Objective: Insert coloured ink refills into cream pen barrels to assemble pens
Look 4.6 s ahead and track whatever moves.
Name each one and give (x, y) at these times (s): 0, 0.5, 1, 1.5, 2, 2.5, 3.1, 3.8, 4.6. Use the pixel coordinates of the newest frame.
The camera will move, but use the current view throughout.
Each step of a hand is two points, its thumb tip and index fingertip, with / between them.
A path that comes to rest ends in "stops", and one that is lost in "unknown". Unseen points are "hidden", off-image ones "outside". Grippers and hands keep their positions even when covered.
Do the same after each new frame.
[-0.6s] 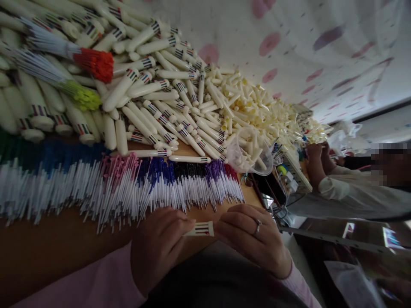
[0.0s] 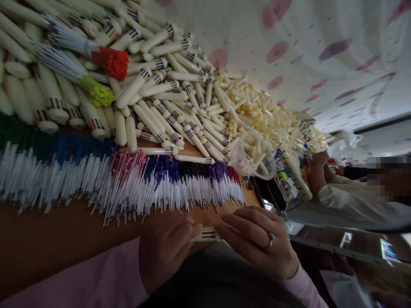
cream pen barrel with slotted top: (202, 234) (203, 239) (205, 240) (206, 241) (205, 238) (204, 237) (204, 238) (211, 238) (215, 246)
left hand: (196, 229)/(200, 236) (200, 240)/(201, 236) unknown
right hand: (225, 229)/(218, 227) (225, 232)/(219, 230) (230, 202)/(221, 193) (214, 190)/(212, 186) (215, 183)/(213, 187) (213, 182)/(211, 184) (213, 184)/(210, 185) (225, 223)/(217, 218) (288, 299)/(367, 231)

